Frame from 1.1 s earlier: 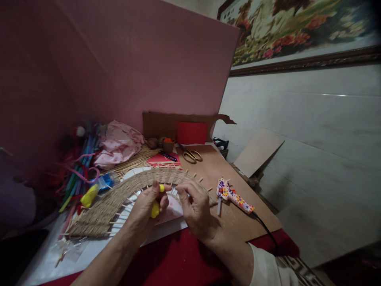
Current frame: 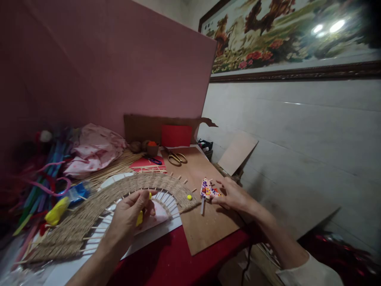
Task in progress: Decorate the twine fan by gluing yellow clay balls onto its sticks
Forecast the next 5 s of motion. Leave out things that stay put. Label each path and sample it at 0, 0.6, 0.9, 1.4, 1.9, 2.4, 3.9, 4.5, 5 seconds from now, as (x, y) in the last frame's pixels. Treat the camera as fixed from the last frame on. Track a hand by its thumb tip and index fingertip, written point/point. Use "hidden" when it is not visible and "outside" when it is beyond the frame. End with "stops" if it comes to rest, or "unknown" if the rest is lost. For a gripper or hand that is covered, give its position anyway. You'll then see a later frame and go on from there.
floral-patterned hot glue gun: (211, 191) (224, 179) (210, 186) (201, 179) (196, 179) (195, 178) (187, 181) stops
left hand: (150, 191)/(156, 193) (158, 193)/(160, 196) (164, 197)/(165, 202) (171, 177)/(169, 180) (171, 173)/(170, 175) (170, 171)/(169, 176) (166, 170)/(165, 179) stops
right hand: (212, 199)/(212, 183) (220, 186)/(216, 180) (205, 191)/(202, 189) (195, 179)/(195, 185) (192, 182)/(193, 189) (191, 183)/(193, 189) (183, 187)/(188, 193) stops

